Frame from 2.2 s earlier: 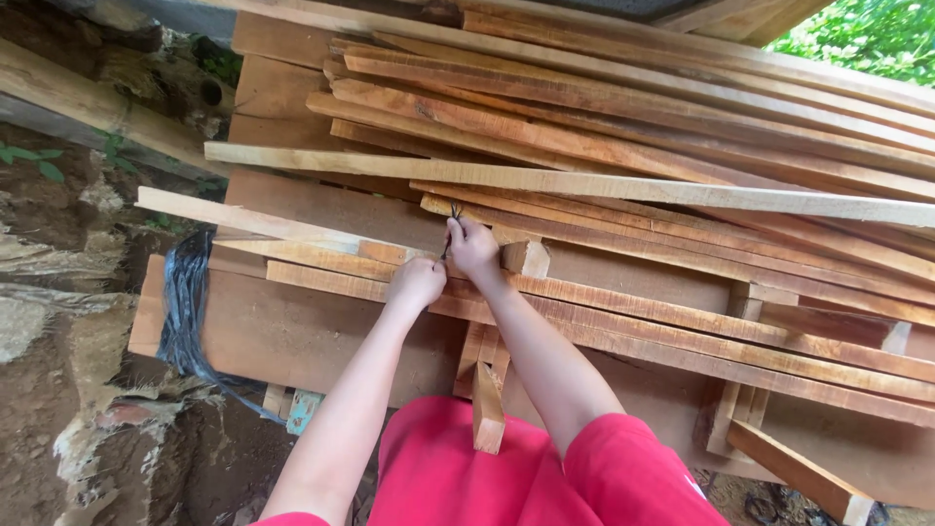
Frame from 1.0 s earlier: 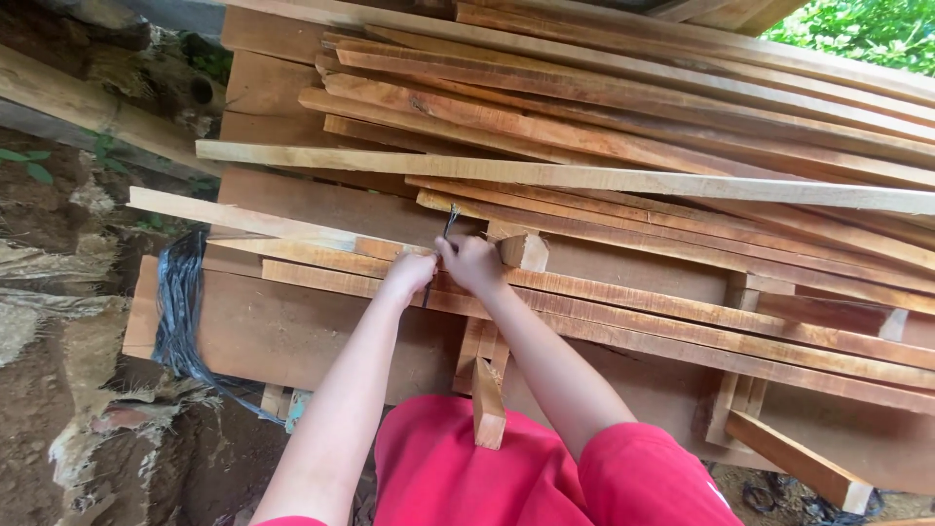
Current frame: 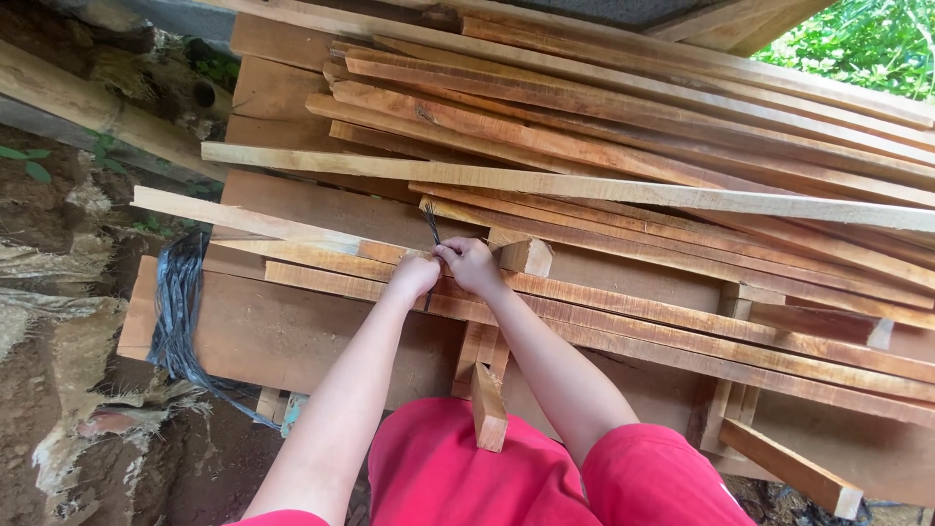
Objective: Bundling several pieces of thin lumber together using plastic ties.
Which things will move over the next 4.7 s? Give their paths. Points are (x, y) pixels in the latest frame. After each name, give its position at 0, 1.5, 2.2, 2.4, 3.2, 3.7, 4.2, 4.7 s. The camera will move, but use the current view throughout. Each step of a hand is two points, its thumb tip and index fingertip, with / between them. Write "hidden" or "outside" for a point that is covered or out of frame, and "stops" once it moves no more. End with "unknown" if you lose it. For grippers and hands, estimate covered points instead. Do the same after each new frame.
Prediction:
left hand: (435, 267)/(431, 281) (437, 263)/(441, 285) (438, 266)/(435, 281) (435, 262)/(434, 282) (388, 253)/(392, 269) (407, 235)/(390, 255) (424, 180)/(419, 187) (413, 176)/(405, 172)
right hand: (437, 250)/(433, 252) (429, 212)/(426, 224) (437, 241)/(436, 242) (436, 239)/(432, 243) (434, 234)/(428, 239) (436, 234)/(430, 239) (437, 230)/(439, 233) (432, 230)/(431, 246)

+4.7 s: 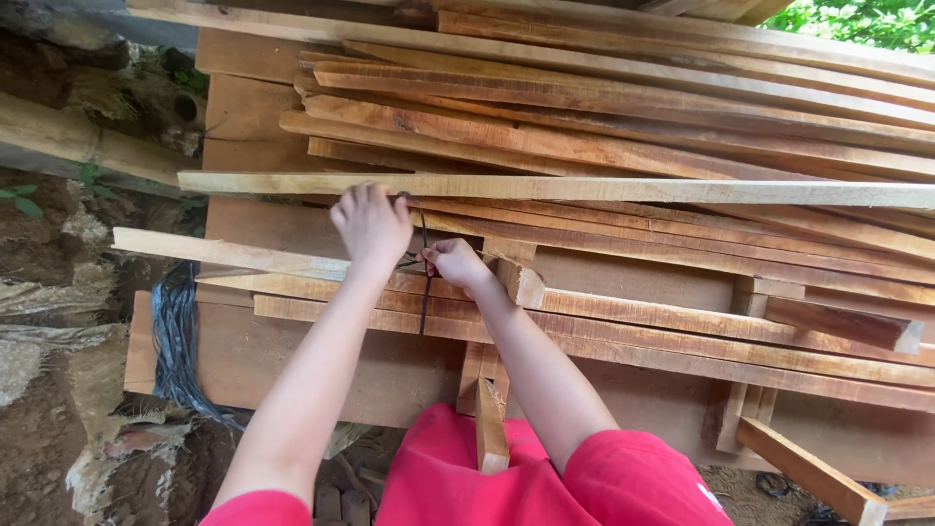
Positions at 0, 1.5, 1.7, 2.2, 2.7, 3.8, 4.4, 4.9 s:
left hand: (397, 200)/(389, 195) (419, 260)/(420, 263) (421, 259)/(420, 261) (424, 263)/(423, 263) (421, 236)/(411, 257) (412, 230)/(412, 240) (407, 224)/(406, 237) (424, 225)/(410, 223)
right hand: (422, 251)/(422, 268) (427, 260)/(420, 251) (428, 258)/(428, 258) (426, 279)/(435, 276) (426, 262)/(426, 259) (441, 266)/(435, 271) (445, 276)/(436, 287) (452, 305)/(455, 285)

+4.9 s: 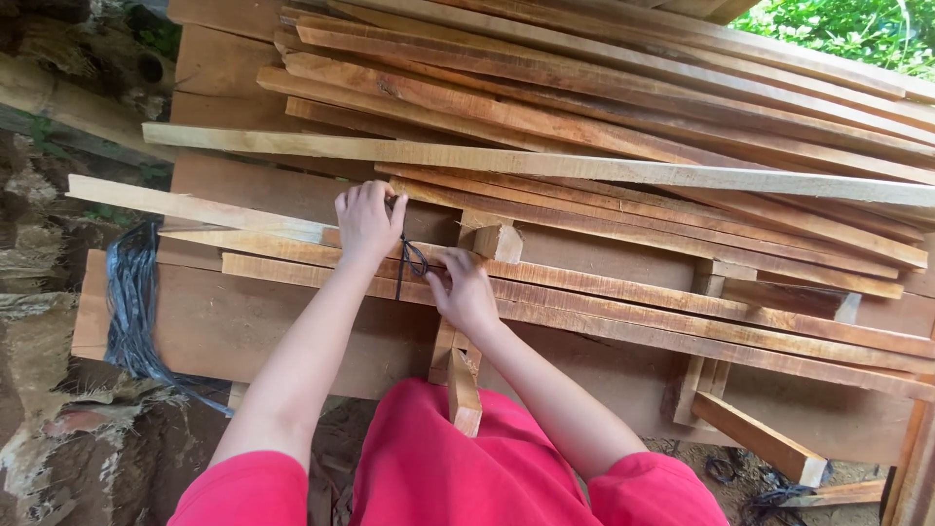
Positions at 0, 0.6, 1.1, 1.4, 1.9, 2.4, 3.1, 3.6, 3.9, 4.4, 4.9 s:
black plastic tie: (406, 248) (368, 255) stops
black plastic tie: hidden hidden hidden hidden hidden hidden (164, 336) (192, 315) (206, 297) (264, 318) (283, 382)
left hand: (404, 198)/(390, 196) (426, 309)/(414, 251) (427, 307)/(408, 242) (425, 309)/(404, 242) (283, 322)/(286, 311) (107, 350)/(102, 344) (143, 346)/(139, 338) (145, 349)/(139, 341) (146, 351)/(137, 341) (216, 318)/(225, 314) (241, 330)/(263, 328)
right hand: (431, 277)/(434, 259) (445, 315)/(442, 263) (447, 312)/(442, 259) (442, 313)/(436, 260) (399, 281)/(417, 261) (135, 346)/(149, 329) (154, 338)/(175, 318) (203, 322)/(196, 323) (213, 298)/(205, 304) (275, 322)/(264, 325) (304, 383)/(298, 375)

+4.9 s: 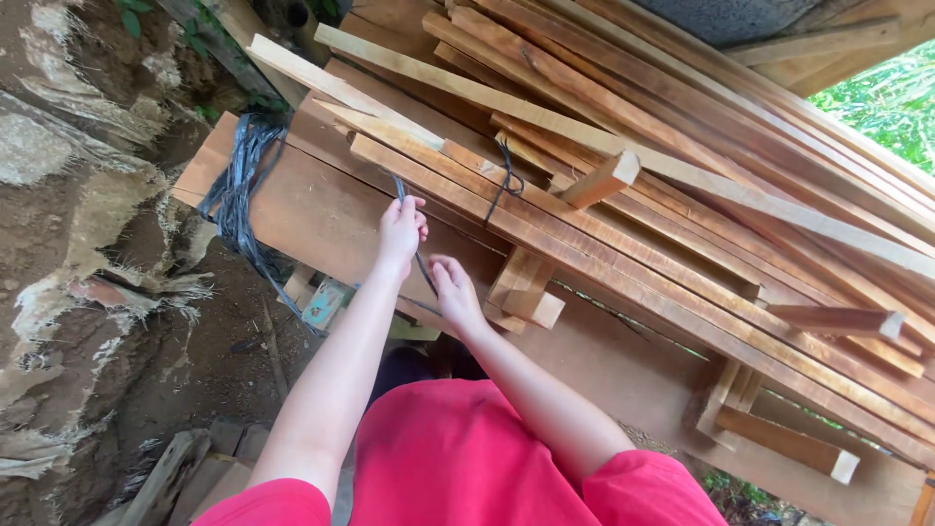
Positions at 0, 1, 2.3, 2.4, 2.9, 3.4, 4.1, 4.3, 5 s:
black plastic tie: (419, 260) (610, 278) (664, 350) (631, 368) (623, 386) (609, 394) (620, 387) stops
left hand: (407, 199)/(424, 205) (619, 295)/(613, 279) (664, 311)/(671, 307) (665, 314)/(672, 312) (665, 328)/(668, 324) (699, 295)/(686, 290) (731, 311)/(684, 300) (711, 300)/(678, 292) (680, 314)/(663, 312)
right hand: (438, 267)/(430, 261) (648, 267)/(620, 267) (682, 344)/(670, 337) (620, 389)/(609, 393) (635, 361)/(624, 360) (632, 358)/(623, 360) (644, 360)/(635, 354) (653, 357)/(640, 353) (660, 352)/(644, 357)

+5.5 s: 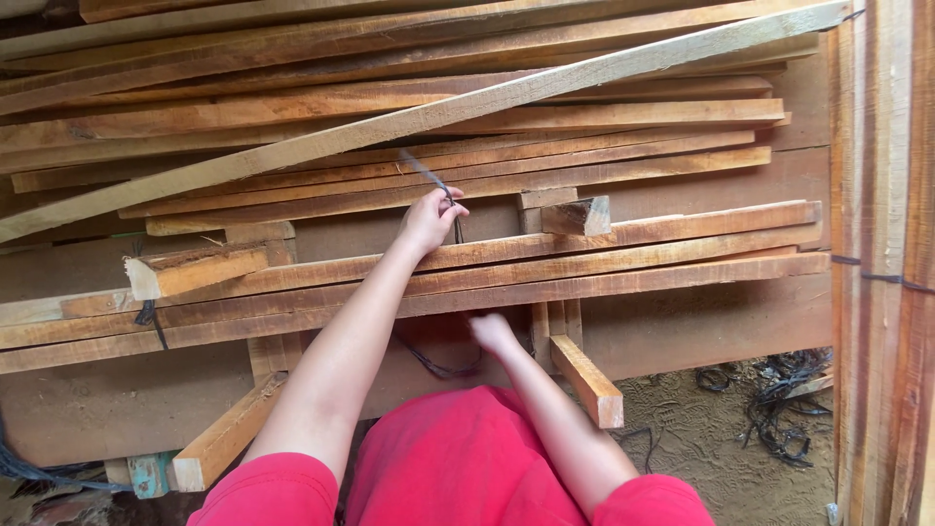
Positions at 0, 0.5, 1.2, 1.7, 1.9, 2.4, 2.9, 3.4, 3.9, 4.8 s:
black plastic tie: (456, 225) (452, 241) (460, 236) (453, 239) (467, 240) (452, 225) (453, 219) (464, 237) (471, 215) (448, 243)
left hand: (459, 213)/(465, 196) (452, 222)/(416, 173) (459, 218)/(453, 195) (446, 207)/(437, 185) (445, 210)/(430, 182) (447, 213)/(433, 178) (448, 243)/(457, 236) (454, 233)/(455, 227) (457, 235)/(461, 233) (447, 232)/(452, 233)
right hand: (465, 326)/(468, 335) (471, 310)/(463, 301) (463, 156)/(453, 144) (444, 269)/(443, 262) (464, 253)/(456, 252) (449, 239)/(443, 231) (449, 229)/(450, 225) (459, 236)/(451, 231) (466, 187)/(463, 188) (452, 257)/(451, 257)

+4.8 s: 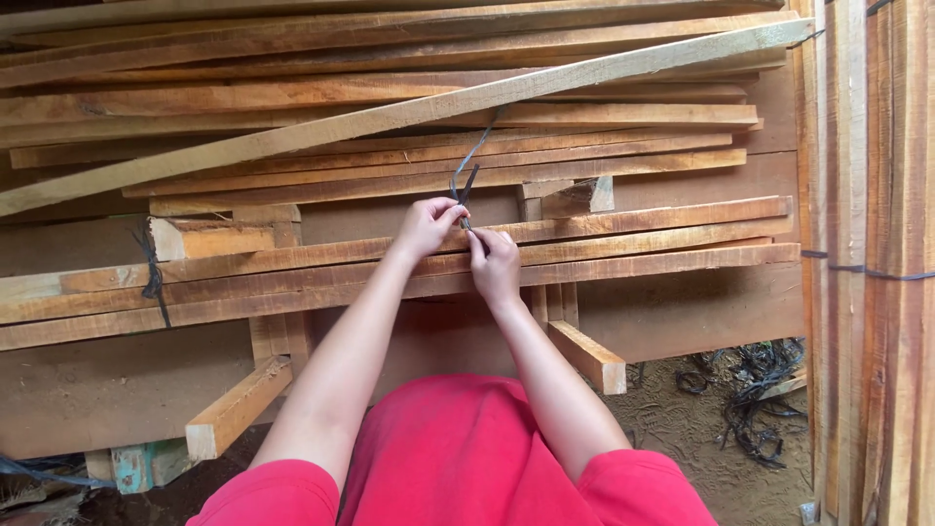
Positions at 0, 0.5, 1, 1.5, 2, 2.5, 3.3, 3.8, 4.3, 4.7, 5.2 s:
black plastic tie: (465, 221) (477, 214) (474, 216) (482, 210) (482, 203) (482, 204) (492, 208) (472, 212) (466, 220) (473, 212) (472, 210)
left hand: (463, 210)/(467, 211) (461, 225)/(461, 226) (466, 225)/(459, 232) (465, 225)/(457, 232) (466, 226)/(458, 231) (466, 227)/(458, 233) (472, 220)/(471, 227) (472, 226)/(476, 232) (467, 218)/(466, 222) (482, 212)/(477, 214) (456, 191)/(446, 193)
right hand: (469, 233)/(468, 233) (480, 231)/(481, 234) (474, 226)/(478, 233) (483, 227)/(484, 232) (484, 225)/(487, 233) (483, 227)/(486, 233) (489, 200)/(485, 204) (489, 175)/(479, 177) (473, 236)/(467, 232) (476, 227)/(467, 222) (479, 219)/(468, 221)

